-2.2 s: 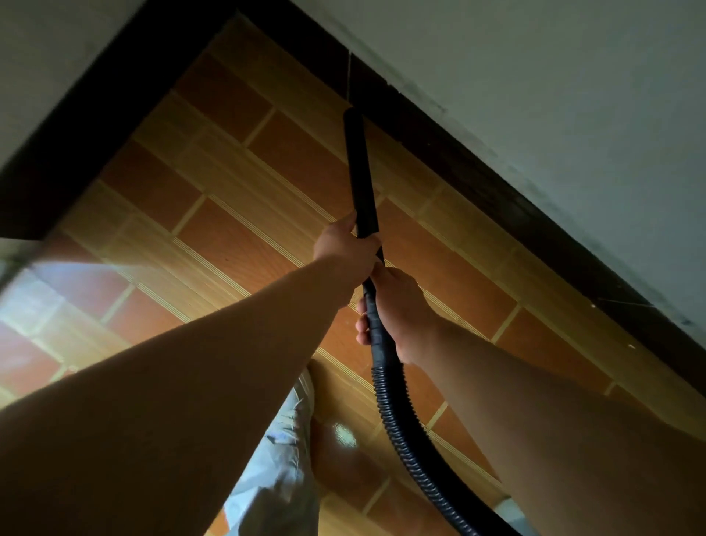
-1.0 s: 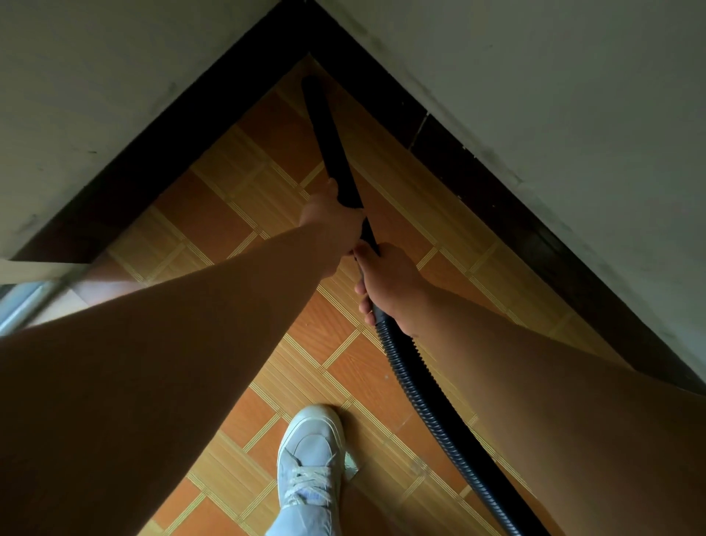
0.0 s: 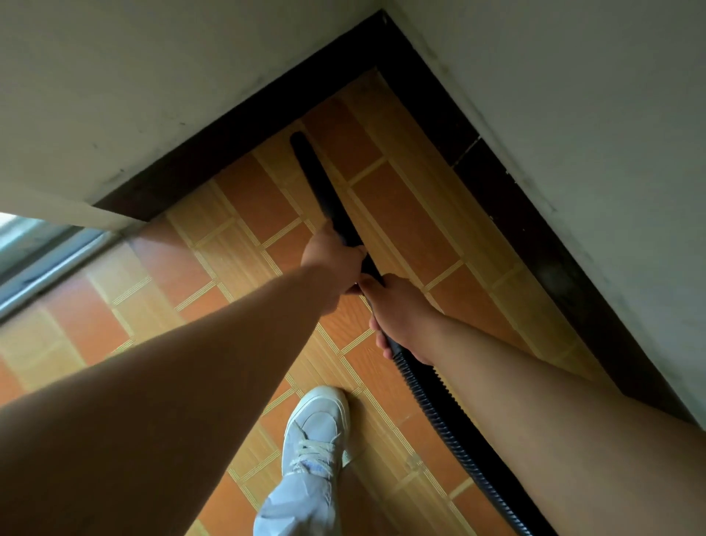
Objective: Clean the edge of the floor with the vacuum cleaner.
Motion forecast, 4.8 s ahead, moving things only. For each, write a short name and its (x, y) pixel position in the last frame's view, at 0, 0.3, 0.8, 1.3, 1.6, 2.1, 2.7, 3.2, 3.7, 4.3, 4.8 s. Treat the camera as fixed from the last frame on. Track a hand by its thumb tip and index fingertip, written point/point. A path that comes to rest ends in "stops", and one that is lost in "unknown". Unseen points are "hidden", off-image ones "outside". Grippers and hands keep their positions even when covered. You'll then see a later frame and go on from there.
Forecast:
black vacuum hose with crevice nozzle: (351, 238) (314, 263) (255, 316) (234, 317) (239, 315) (245, 314) (253, 312) (276, 286) (334, 241) (391, 200) (409, 177)
left hand: (360, 252)/(348, 222) (325, 276)/(314, 250) (270, 322)/(249, 313) (245, 323)/(228, 306) (249, 321)/(228, 298) (255, 317)/(238, 307) (263, 317)/(251, 307) (284, 292)/(271, 279) (341, 251)/(330, 226) (399, 211)/(375, 177) (416, 191)/(412, 167)
right hand: (363, 276)/(355, 298) (332, 299)/(325, 317) (279, 344)/(285, 361) (255, 348)/(270, 364) (256, 346)/(268, 363) (264, 342)/(279, 356) (270, 341)/(281, 355) (293, 314)/(302, 330) (348, 273)/(348, 293) (396, 234)/(392, 255) (412, 211)/(401, 230)

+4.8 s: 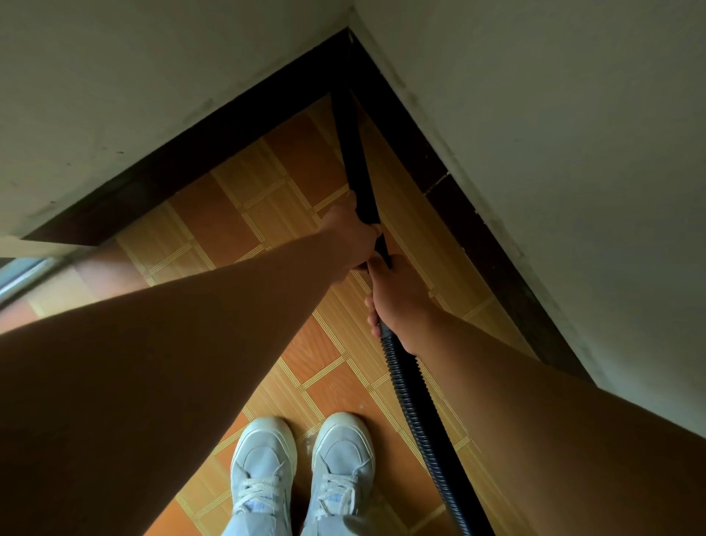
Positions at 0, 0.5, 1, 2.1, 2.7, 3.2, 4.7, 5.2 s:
black vacuum hose with crevice nozzle: (368, 216) (369, 218) (307, 263) (202, 349) (323, 263) (377, 239) (438, 448) (480, 522)
left hand: (376, 231)/(373, 203) (375, 233)/(371, 200) (313, 273)/(301, 240) (213, 352)/(203, 345) (328, 271)/(316, 241) (379, 252)/(376, 228) (436, 461)/(444, 420) outside/(489, 494)
right hand: (369, 255)/(360, 272) (369, 258)/(361, 277) (316, 302)/(313, 321) (219, 380)/(233, 391) (331, 308)/(324, 325) (375, 278)/(361, 297) (417, 487)/(391, 490) outside

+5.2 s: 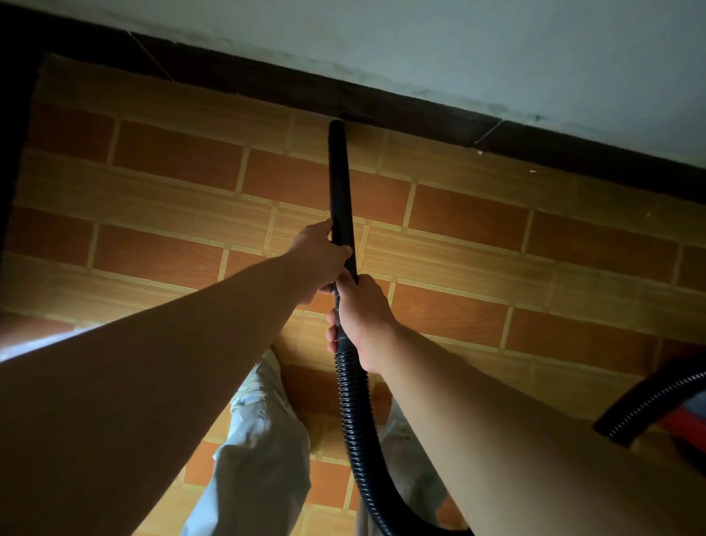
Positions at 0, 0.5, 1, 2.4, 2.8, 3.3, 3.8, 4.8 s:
black vacuum hose with crevice nozzle: (344, 241) (427, 257) (490, 282) (541, 288) (544, 294) (584, 290) (605, 290) (660, 311)
left hand: (349, 251)/(348, 223) (432, 270)/(429, 244) (494, 294)/(490, 267) (543, 300)/(535, 280) (548, 308)/(534, 279) (588, 303)/(575, 277) (611, 304)/(592, 272) (663, 324)/(650, 298)
right hand: (339, 272)/(326, 292) (421, 288)/(402, 305) (483, 313)/(462, 328) (545, 320)/(525, 335) (552, 321)/(528, 339) (586, 320)/(559, 334) (606, 321)/(576, 334) (659, 339)/(624, 348)

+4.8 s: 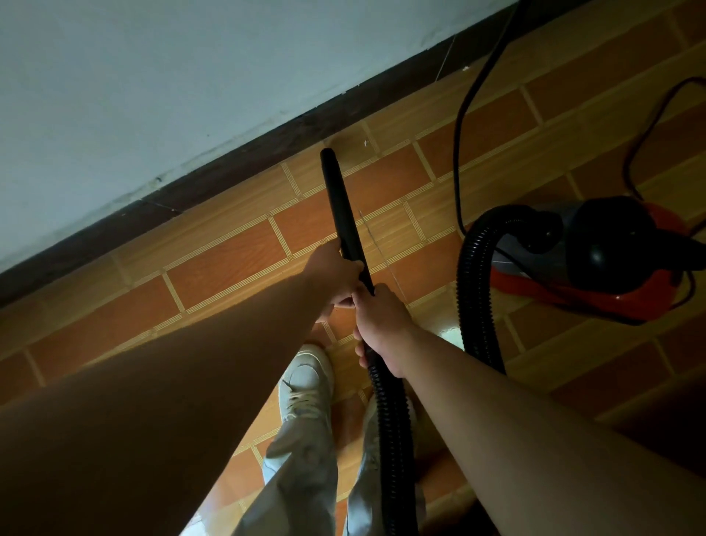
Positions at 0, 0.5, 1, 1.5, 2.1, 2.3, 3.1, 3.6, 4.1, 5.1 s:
black vacuum hose with crevice nozzle: (353, 254) (365, 249) (376, 244) (370, 239) (382, 342) (454, 441) hidden hidden hidden outside
left hand: (358, 265)/(351, 243) (370, 261)/(360, 233) (382, 257)/(372, 230) (374, 250)/(362, 227) (392, 372)/(365, 325) (483, 507)/(427, 405) unknown
right hand: (357, 284)/(353, 303) (364, 279)/(360, 299) (376, 273)/(370, 293) (368, 267)/(360, 287) (366, 427)/(392, 423) outside unknown

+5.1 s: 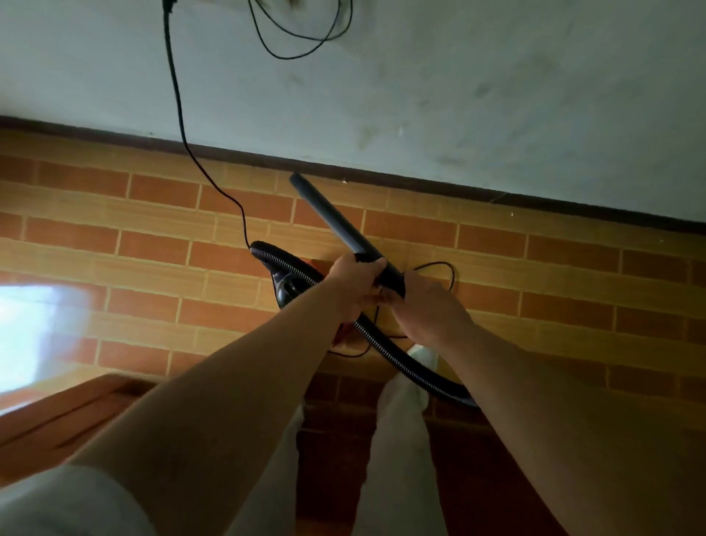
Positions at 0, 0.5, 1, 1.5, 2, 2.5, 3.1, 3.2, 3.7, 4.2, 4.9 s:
black vacuum hose with crevice nozzle: (367, 254) (389, 246) (386, 245) (382, 240) (378, 232) (369, 231) (371, 242) (373, 242) (367, 244) (372, 249) (368, 260)
red and black vacuum cleaner body: (304, 293) (304, 293) (304, 293) (304, 293) (304, 293) (304, 293) (304, 293) (304, 293) (313, 299) (310, 300) (288, 307)
left hand: (385, 265)/(380, 268) (397, 252)/(394, 256) (393, 249)/(389, 250) (387, 246)/(383, 246) (383, 237)/(379, 237) (374, 236)/(370, 238) (352, 241)/(344, 232) (345, 242)/(341, 233) (320, 297)/(295, 293) (309, 307)/(286, 285) (280, 322)/(279, 293)
right hand: (388, 289)/(400, 291) (402, 268)/(411, 277) (393, 259)/(400, 267) (387, 255)/(394, 261) (383, 246)/(389, 251) (375, 246)/(379, 250) (371, 248)/(377, 248) (371, 248)/(377, 248) (365, 249)/(375, 250) (370, 255)/(380, 256) (365, 265)/(376, 268)

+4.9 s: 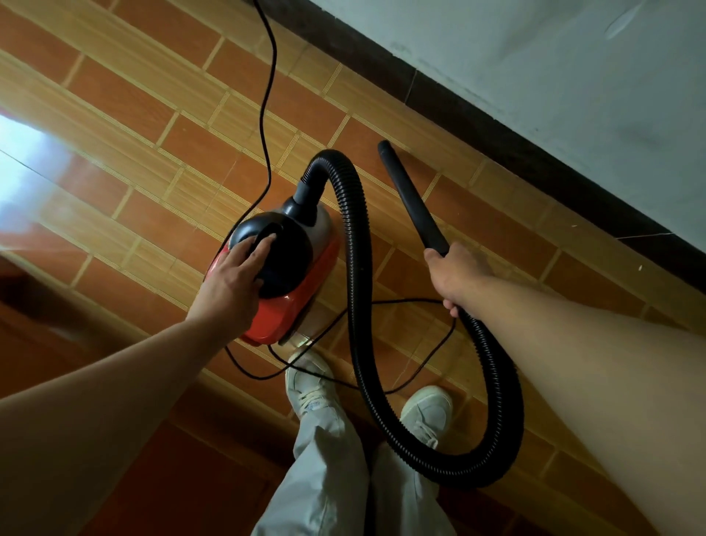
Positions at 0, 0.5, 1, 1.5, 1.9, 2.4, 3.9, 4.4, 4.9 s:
black vacuum hose with crevice nozzle: (436, 243) (426, 241) (433, 239) (449, 239) (481, 240) (506, 240) (507, 274) (535, 294) (567, 310)
red and black vacuum cleaner body: (276, 265) (257, 258) (257, 258) (233, 281) stops
left hand: (252, 284)/(269, 236) (233, 273)/(264, 230) (289, 264)/(301, 236) (258, 313)/(289, 292) (396, 252)/(385, 230) (514, 243)/(507, 241) (513, 286)/(504, 262) (556, 303)/(529, 271) (596, 356)/(558, 340)
right hand: (429, 250)/(442, 262) (420, 249)/(435, 260) (427, 246)/(442, 257) (443, 244)/(456, 258) (478, 246)/(486, 258) (494, 255)/(485, 270) unknown

